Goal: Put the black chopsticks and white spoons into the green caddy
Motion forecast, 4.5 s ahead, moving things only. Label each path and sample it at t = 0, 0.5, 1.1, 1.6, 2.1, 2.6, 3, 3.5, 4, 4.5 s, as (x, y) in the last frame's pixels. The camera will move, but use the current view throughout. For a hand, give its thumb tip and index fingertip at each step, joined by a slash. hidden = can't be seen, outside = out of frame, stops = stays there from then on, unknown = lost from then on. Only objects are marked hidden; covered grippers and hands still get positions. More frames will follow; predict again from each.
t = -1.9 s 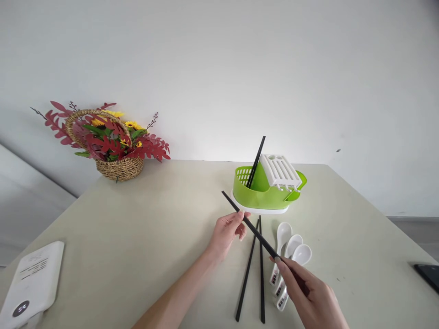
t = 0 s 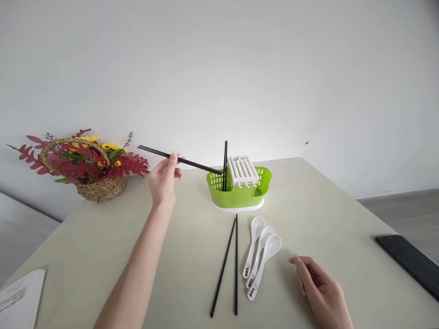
pair of black chopsticks: (182, 160) (213, 164) (221, 165) (220, 166) (224, 167) stops
pair of black chopsticks: (230, 264) (230, 264) (230, 264) (230, 264) (230, 264) (230, 264) (231, 265) (230, 265) (223, 263) (213, 232)
left hand: (179, 154)/(180, 158) (221, 160)/(214, 168) (226, 164)/(221, 167) (225, 164)/(219, 167) (196, 169)/(196, 173) (220, 213)/(215, 221) (241, 238)/(227, 239) (238, 243)/(229, 240) (233, 245)/(230, 238) (222, 231)/(220, 228)

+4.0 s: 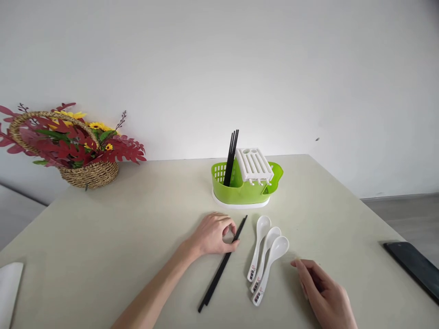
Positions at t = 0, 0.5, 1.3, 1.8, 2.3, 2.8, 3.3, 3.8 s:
pair of black chopsticks: (224, 262) (215, 228) (208, 223) (213, 222) (216, 219) (216, 218) (217, 212) (191, 201)
left hand: (235, 243)/(232, 236) (224, 229)/(222, 224) (222, 225)/(214, 221) (225, 225)/(219, 220) (226, 222)/(224, 221) (227, 222)/(225, 220) (223, 216)/(227, 212) (193, 192)/(200, 203)

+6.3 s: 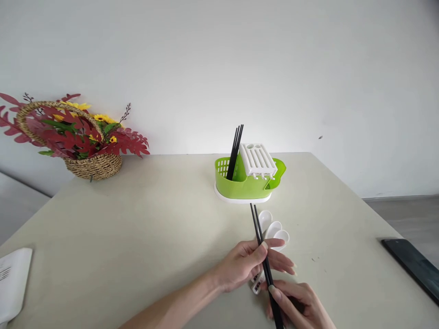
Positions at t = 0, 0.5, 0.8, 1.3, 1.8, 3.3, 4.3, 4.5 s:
pair of black chopsticks: (266, 266) (269, 266) (271, 265) (270, 263) (269, 259) (260, 237) (258, 235) (252, 234)
left hand: (264, 244)/(285, 244) (266, 243)/(285, 245) (267, 241)/(281, 243) (267, 240)/(279, 247) (264, 236)/(279, 247) (251, 217)/(256, 224) (244, 214)/(245, 217) (242, 216)/(240, 216)

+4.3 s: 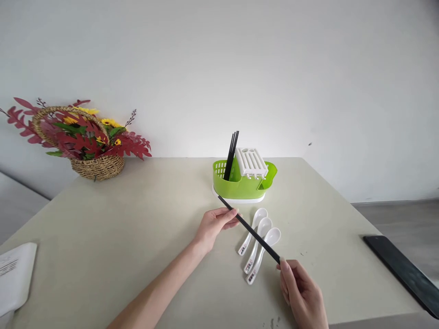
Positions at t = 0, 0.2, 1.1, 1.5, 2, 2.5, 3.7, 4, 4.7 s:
pair of black chopsticks: (252, 231) (246, 230) (219, 150) (222, 154) (225, 155) (226, 156) hidden hidden hidden
white spoon: (263, 252) (263, 252) (263, 252) (263, 252) (263, 252) (263, 252) (274, 246) (257, 171) (219, 169)
left hand: (239, 210)/(240, 214) (236, 210)/(235, 212) (233, 142)/(222, 144) (236, 147)/(225, 149) (233, 149)/(226, 151) (195, 167)/(196, 174) (191, 193)/(194, 200) stops
right hand: (282, 264)/(278, 275) (279, 266)/(275, 272) (278, 262)/(272, 270) (277, 261)/(269, 271) (275, 259)/(269, 271) (273, 260)/(269, 267) (282, 220)/(283, 228) (276, 152)/(282, 159) (221, 161)/(224, 166)

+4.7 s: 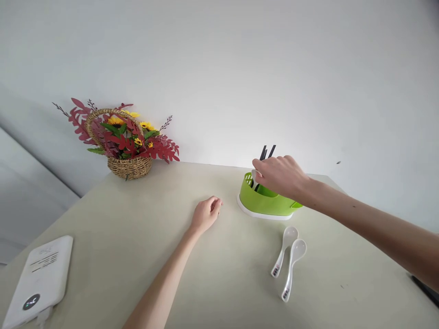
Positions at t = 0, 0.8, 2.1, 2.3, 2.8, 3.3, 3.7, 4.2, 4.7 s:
white spoon: (292, 265) (292, 265) (292, 265) (292, 265) (291, 264) (273, 240) (282, 161) (257, 179) (252, 180)
right hand: (261, 170)/(263, 176) (243, 174)/(245, 174) (306, 237)/(312, 249) (314, 240)/(307, 235) (296, 250)/(302, 252) (291, 216)/(296, 228) (306, 149)/(302, 150) (268, 175)/(269, 181) (252, 178)/(260, 183)

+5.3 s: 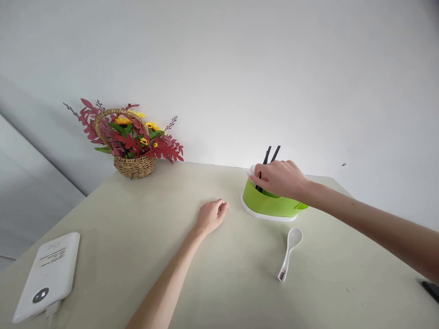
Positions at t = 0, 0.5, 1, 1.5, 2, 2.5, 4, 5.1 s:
white spoon: (252, 171) (252, 171) (252, 171) (252, 171) (252, 171) (252, 171) (252, 171) (306, 169)
white spoon: (252, 176) (252, 176) (252, 176) (252, 176) (252, 176) (252, 176) (252, 176) (303, 171)
white spoon: (289, 251) (289, 251) (289, 251) (291, 251) (277, 252) (282, 171) (260, 187) (318, 181)
green utensil caddy: (274, 196) (274, 196) (274, 196) (274, 196) (274, 196) (274, 196) (274, 196) (323, 187)
right hand: (252, 176)/(261, 181) (281, 235)/(300, 244) (311, 243)/(312, 244) (295, 234)/(297, 235) (282, 219)/(282, 228) (306, 159)/(298, 159) (268, 194)/(264, 180) (332, 190)/(333, 163)

